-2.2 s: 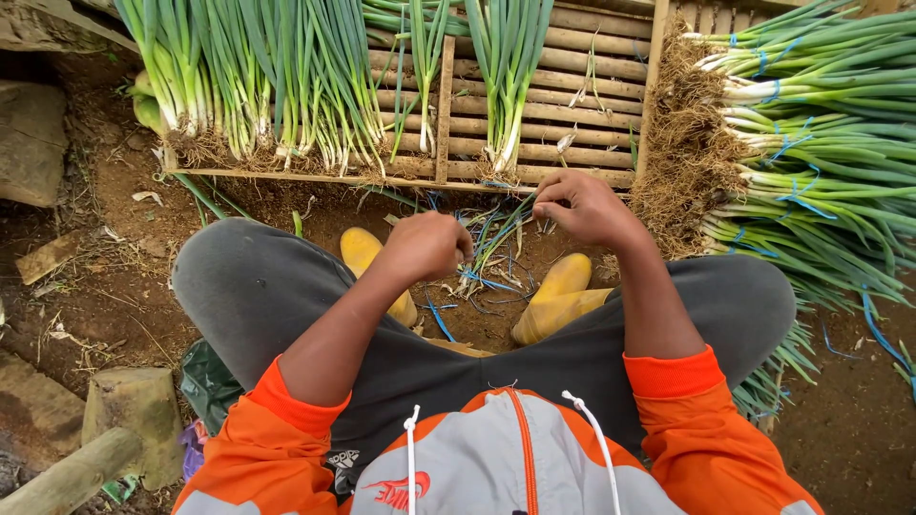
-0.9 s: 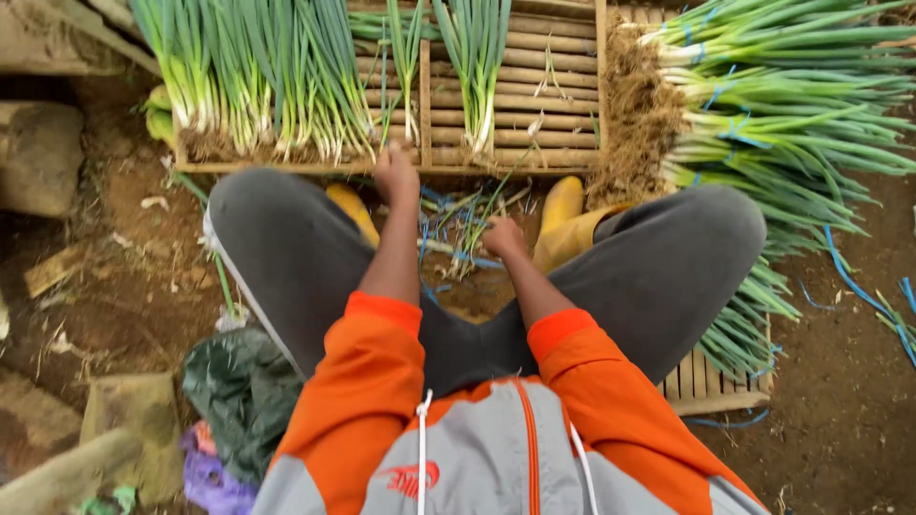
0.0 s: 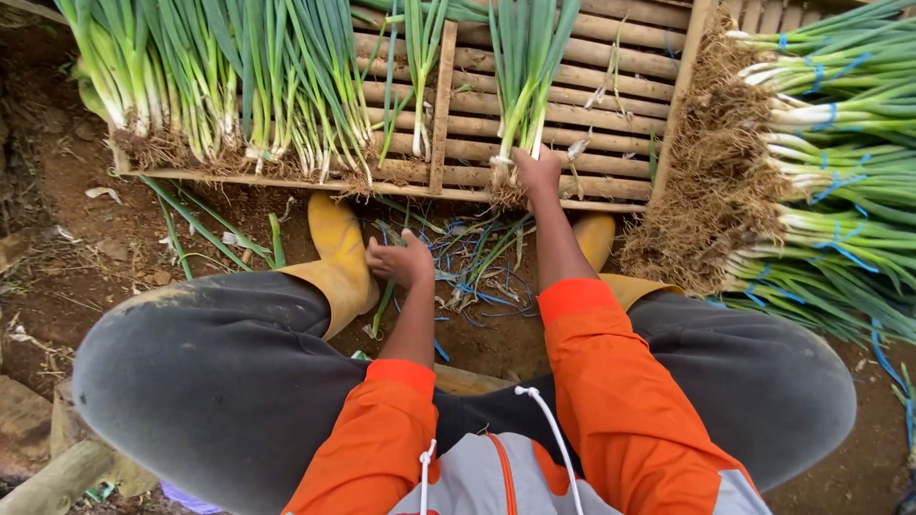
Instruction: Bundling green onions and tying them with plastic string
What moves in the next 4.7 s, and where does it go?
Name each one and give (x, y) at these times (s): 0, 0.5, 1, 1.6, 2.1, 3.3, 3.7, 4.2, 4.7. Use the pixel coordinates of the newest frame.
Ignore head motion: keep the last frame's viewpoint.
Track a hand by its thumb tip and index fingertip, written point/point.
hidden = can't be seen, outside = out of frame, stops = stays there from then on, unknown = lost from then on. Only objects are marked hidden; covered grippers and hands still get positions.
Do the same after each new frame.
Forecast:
bunch of green onions: (527, 86) (522, 97) (496, 84) outside outside outside outside outside (606, 0)
slender green onion: hidden (472, 100) hidden hidden hidden hidden hidden hidden (562, 48)
left hand: (403, 232)/(372, 239) (472, 167)/(466, 158) (520, 146)/(487, 123) (509, 32)/(494, 6) (545, 39)/outside (528, 93)/(520, 74) (544, 118)/(495, 90) (527, 64)/(527, 70) (515, 65)/(511, 80)
right hand: (512, 154)/(517, 150) (504, 181)/(504, 166) (498, 183)/(518, 140) (544, 147)/(515, 83) (576, 113)/(583, 69) (574, 127)/(571, 57) (537, 138)/(539, 69) (546, 117)/(565, 43) (544, 86)/(551, 66)

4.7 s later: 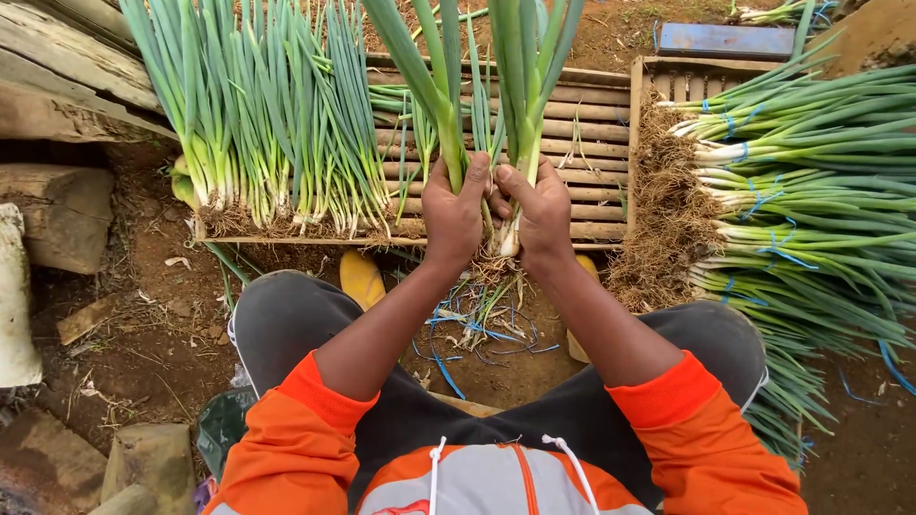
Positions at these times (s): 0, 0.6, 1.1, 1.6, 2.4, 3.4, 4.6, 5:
bunch of green onions: (525, 114) (559, 115) (540, 106) (507, 102) (558, 112) (614, 115) (613, 105) (583, 109)
thick green onion: (445, 114) (430, 126) (460, 112) (483, 112) (424, 131) (375, 146) (303, 117) (294, 169)
left hand: (480, 156)/(481, 166) (478, 155)/(486, 159) (485, 163)/(492, 169) (487, 167)/(495, 173) (455, 150)/(472, 166) (431, 130)/(457, 152) (328, 169)/(306, 169) (323, 136)/(283, 135)
right hand: (504, 168)/(511, 156) (530, 139)/(536, 149) (510, 155)/(514, 150) (497, 168)/(492, 138) (522, 149)/(526, 149) (571, 131)/(567, 167) (614, 122)/(580, 143) (638, 120)/(561, 136)

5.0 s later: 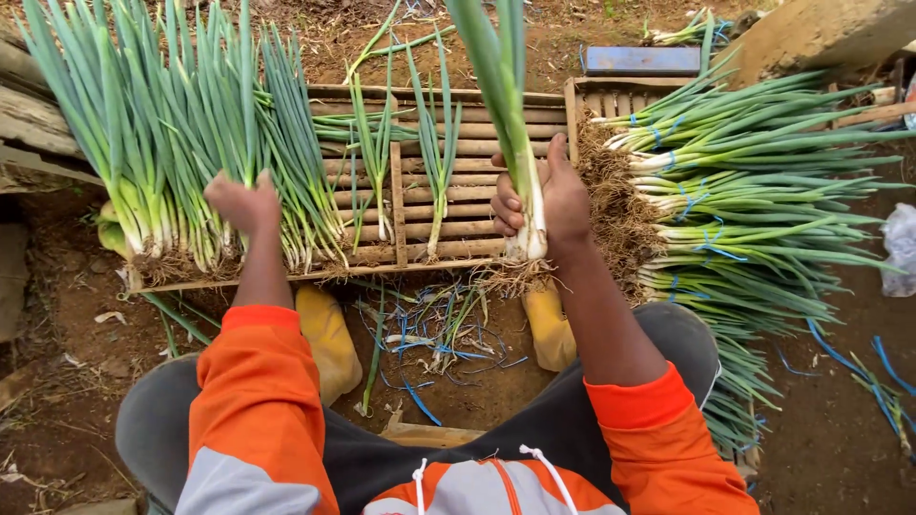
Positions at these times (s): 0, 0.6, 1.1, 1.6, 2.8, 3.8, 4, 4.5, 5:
bunch of green onions: (512, 129) (528, 117) (505, 113) (515, 141) (526, 148) (549, 144) (572, 140) (644, 138) (676, 137)
left hand: (262, 167)/(219, 170) (486, 208)/(481, 174) (482, 204)/(470, 183) (473, 204)/(464, 199) (473, 198)/(471, 198) (485, 219)/(485, 205) (474, 217)/(475, 215) (439, 254)/(440, 261) (369, 229)/(363, 220)
right hand: (566, 135)/(495, 156) (491, 186)/(498, 145) (492, 170)/(476, 150) (495, 176)/(485, 164) (493, 180)/(494, 157) (524, 167)/(527, 144) (549, 158)/(548, 134) (651, 146)/(642, 118) (684, 159)/(652, 99)

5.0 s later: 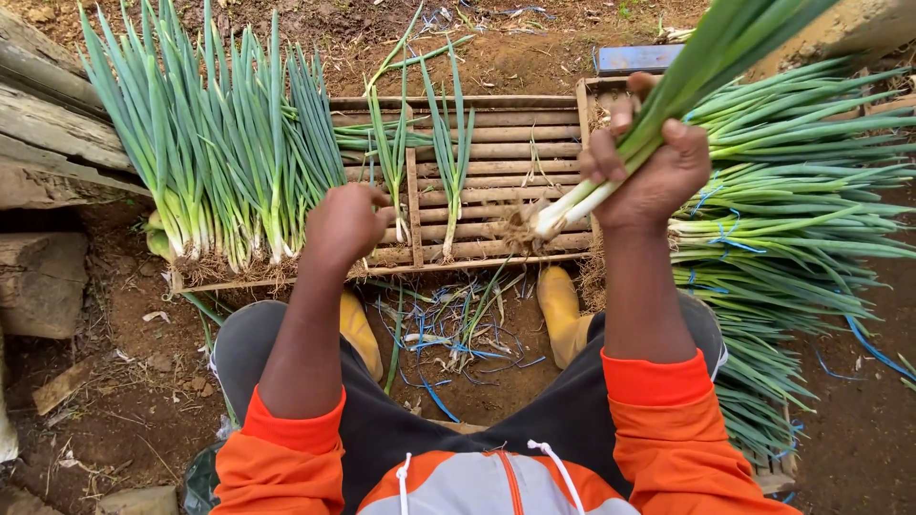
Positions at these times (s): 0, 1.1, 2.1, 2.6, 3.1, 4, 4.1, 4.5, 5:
bunch of green onions: (661, 107) (439, 145) (394, 135) (393, 136) (390, 140) (301, 131) (313, 131) (326, 137) (307, 121)
left hand: (390, 214)/(385, 207) (480, 168)/(459, 145) (427, 141)/(437, 112) (440, 156)/(431, 123) (421, 143)/(427, 131) (332, 124)/(334, 120) (340, 124)/(328, 115) (355, 134)/(367, 130) (313, 107)/(331, 100)
right hand: (670, 128)/(638, 74) (480, 185)/(454, 138) (472, 192)/(471, 177) (461, 204)/(457, 182) (466, 193)/(464, 197) (502, 215)/(497, 217) (506, 210)/(493, 192) (459, 213)/(456, 210) (530, 178)/(530, 225)

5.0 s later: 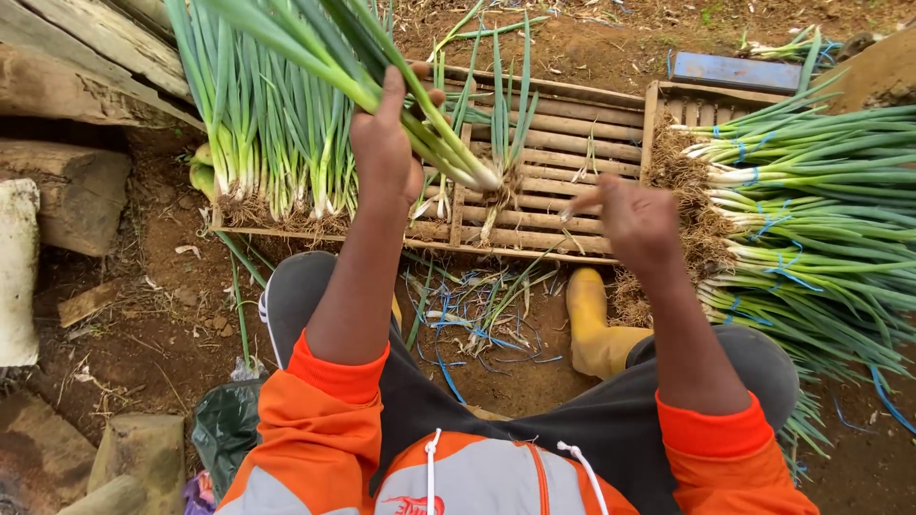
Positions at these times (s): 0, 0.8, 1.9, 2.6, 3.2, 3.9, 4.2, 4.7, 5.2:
bunch of green onions: (379, 86) (448, 121) (482, 128) (463, 136) (354, 100) (369, 77) (385, 79) (417, 72) (453, 90)
slender green onion: (507, 143) (507, 143) (507, 143) (507, 143) (507, 143) (495, 143) (504, 132) (559, 41) (510, 84)
left hand: (390, 72)/(407, 67) (516, 134)/(495, 116) (511, 144)/(526, 123) (513, 144)/(505, 150) (381, 75)/(376, 85) (403, 62)/(407, 99) (421, 68)/(417, 105) (464, 95)/(449, 119) (499, 134)/(480, 135)
right hand: (599, 181)/(588, 230) (526, 190)/(530, 180) (470, 260)/(486, 256) (509, 230)/(514, 214) (545, 243)/(560, 233) (483, 221)/(496, 221) (485, 208)/(490, 204) (553, 129)/(526, 119) (506, 193)/(503, 168)

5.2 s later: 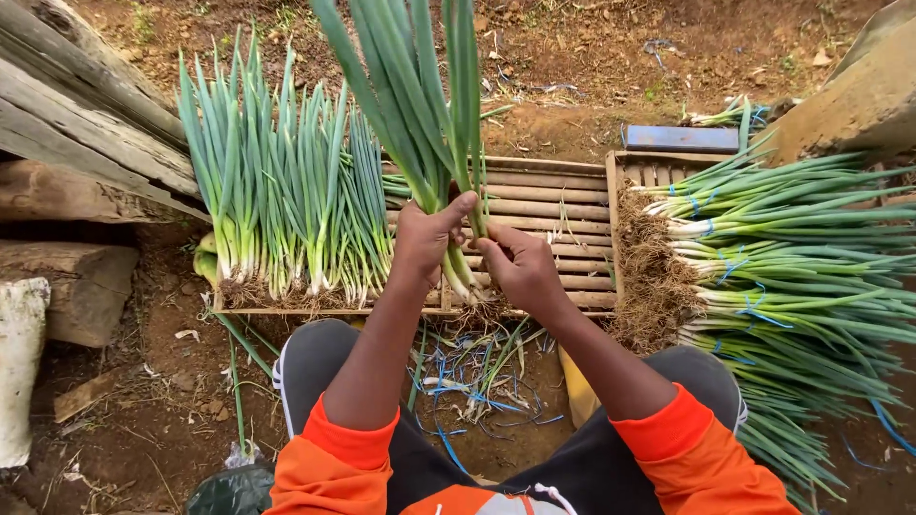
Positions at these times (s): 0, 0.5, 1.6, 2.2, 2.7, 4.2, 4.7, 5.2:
bunch of green onions: (429, 164) (457, 172) (384, 165) (338, 160) (371, 165) (420, 184) (423, 183) (431, 183)
slender green onion: (468, 157) (500, 167) (444, 185) (408, 180) (441, 184) (471, 193) stops
left hand: (471, 197)/(456, 199) (496, 206)/(480, 213) (421, 171)/(420, 166) (367, 165)/(368, 157) (419, 174)/(414, 165) (479, 208)/(463, 199) (478, 207)/(462, 201) (483, 212)/(465, 207)
right hand: (482, 246)/(478, 225) (497, 218)/(506, 204) (533, 225)/(527, 232) (536, 287)/(535, 294) (533, 208)/(525, 190) (499, 232)/(502, 226) (514, 220)/(510, 222) (497, 226)/(499, 217)

